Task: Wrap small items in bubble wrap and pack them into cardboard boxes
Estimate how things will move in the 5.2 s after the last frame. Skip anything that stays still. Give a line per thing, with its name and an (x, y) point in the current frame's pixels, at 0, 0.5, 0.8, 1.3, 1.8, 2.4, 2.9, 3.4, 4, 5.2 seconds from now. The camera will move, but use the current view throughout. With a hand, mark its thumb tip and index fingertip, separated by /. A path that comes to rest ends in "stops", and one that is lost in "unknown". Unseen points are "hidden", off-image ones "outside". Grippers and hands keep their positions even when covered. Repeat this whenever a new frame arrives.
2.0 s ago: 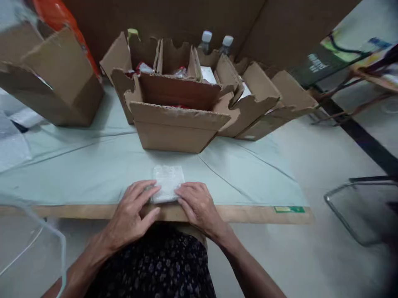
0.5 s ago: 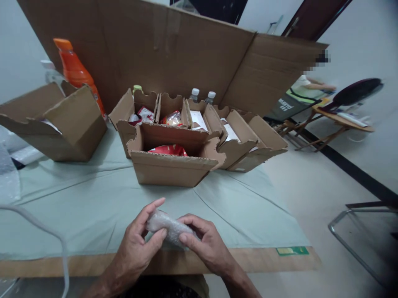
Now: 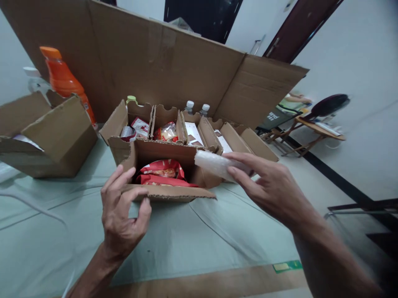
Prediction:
small bubble wrap roll: (216, 165) (197, 170) (188, 172) (196, 178) (164, 199) (170, 202) (125, 218) (128, 204) (110, 198) hidden
cardboard box with red snack bags: (167, 175) (165, 175) (165, 176) (175, 185) (131, 212) (143, 214) (85, 212) (106, 192) (79, 189) (82, 142)
left hand: (146, 196)/(150, 186) (144, 200)/(150, 194) (140, 196)/(109, 175) (153, 210)/(142, 184) (93, 255)/(76, 227) (100, 275)/(81, 245) (68, 253)/(55, 228) (99, 244)/(93, 222) (90, 234)/(84, 229) (91, 171)/(64, 155)
right hand: (228, 167)/(219, 158) (186, 165)/(184, 168) (237, 190)/(231, 185) (198, 204)/(199, 200) (163, 239)/(167, 224) (168, 250)/(173, 231) (150, 248)/(149, 217) (136, 226)/(132, 217) (124, 216)/(117, 196) (113, 225)/(105, 210)

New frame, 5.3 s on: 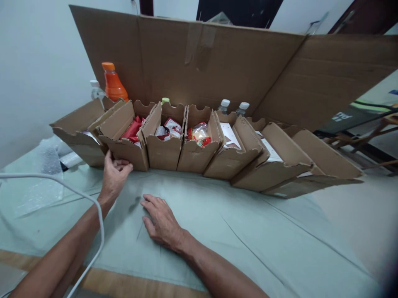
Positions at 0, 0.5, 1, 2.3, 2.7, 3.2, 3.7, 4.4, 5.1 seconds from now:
cardboard box with white and purple packs: (83, 134) (83, 134) (83, 134) (140, 220) (163, 210) (207, 181) (200, 187) stops
long bubble wrap sheet: (41, 177) (41, 177) (41, 177) (41, 177) (41, 177) (41, 177) (44, 178) (112, 229) (181, 240)
left hand: (133, 164)/(114, 147) (119, 191)/(112, 174) (99, 210)/(103, 199) (87, 242)/(82, 216) (133, 223)/(129, 205) (149, 229)/(154, 210) (55, 198)/(55, 194) (169, 239)/(171, 242) (165, 240)/(171, 234)
right hand: (145, 219)/(138, 204) (146, 218)/(138, 209) (106, 165)/(95, 146) (213, 239)/(215, 211) (198, 241)/(202, 209) (220, 211)/(221, 201) (219, 208)/(222, 202) (186, 263)/(188, 224) (197, 247)/(192, 229)

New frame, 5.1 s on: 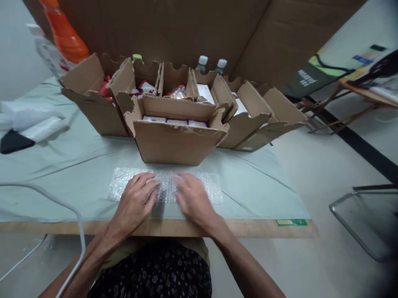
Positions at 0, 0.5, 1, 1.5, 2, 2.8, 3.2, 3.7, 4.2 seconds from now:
long bubble wrap sheet: (165, 186) (165, 186) (169, 188) (176, 199) (160, 195) (162, 194) (162, 194) (162, 195) (158, 197)
left hand: (151, 187)/(156, 184) (146, 187)/(149, 184) (121, 182)/(117, 183) (140, 191)/(139, 180) (147, 186)/(144, 168) (142, 186)/(144, 176) unknown
right hand: (178, 189)/(174, 178) (233, 193)/(231, 185) (215, 180)/(215, 180) (211, 188)/(212, 172) (182, 189)/(178, 183) (207, 253)/(193, 241) (145, 224)/(121, 215) (195, 193)/(189, 189) (183, 187)/(188, 190)

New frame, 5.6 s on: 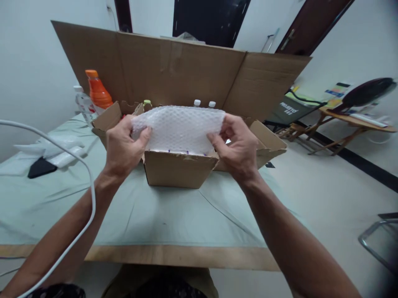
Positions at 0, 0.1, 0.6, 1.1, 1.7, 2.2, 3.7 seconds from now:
cardboard box with white and purple packs: (179, 163) (179, 163) (179, 163) (179, 163) (178, 160) (146, 170) (90, 185)
long bubble wrap sheet: (178, 130) (177, 136) (179, 150) (181, 151) (177, 149) (148, 160) (81, 180)
left hand: (148, 130)/(145, 129) (153, 133)/(150, 134) (159, 139)/(158, 138) unknown
right hand: (208, 136)/(211, 120) (204, 136)/(203, 133) (200, 150)/(203, 150) (201, 144)/(203, 152) (195, 173)/(199, 162) (179, 197)/(182, 184) (131, 215)/(128, 188)

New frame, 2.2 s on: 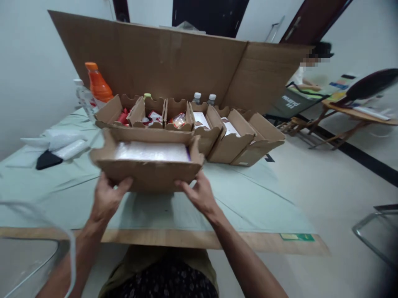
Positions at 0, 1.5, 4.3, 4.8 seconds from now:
cardboard box with white and purple packs: (149, 161) (90, 175) (87, 124) (86, 123)
long bubble wrap sheet: (151, 151) (80, 168) (91, 114) (90, 113)
left hand: (133, 182)/(120, 174) (104, 218)/(88, 202) (100, 155)/(83, 142) (61, 128)/(53, 128)
right hand: (180, 187)/(184, 176) (135, 204)/(132, 180) (152, 186)/(148, 179) (153, 184)/(149, 178)

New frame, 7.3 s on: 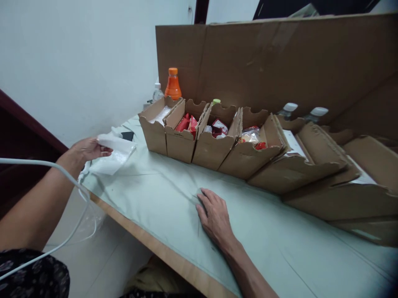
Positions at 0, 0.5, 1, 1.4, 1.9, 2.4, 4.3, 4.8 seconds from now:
loose bubble wrap pieces: hidden hidden (115, 151) (136, 156) hidden hidden hidden hidden
right hand: (200, 204)/(196, 196) (199, 204)/(196, 196) (197, 207)/(195, 198) (196, 213)/(196, 206) outside outside outside outside

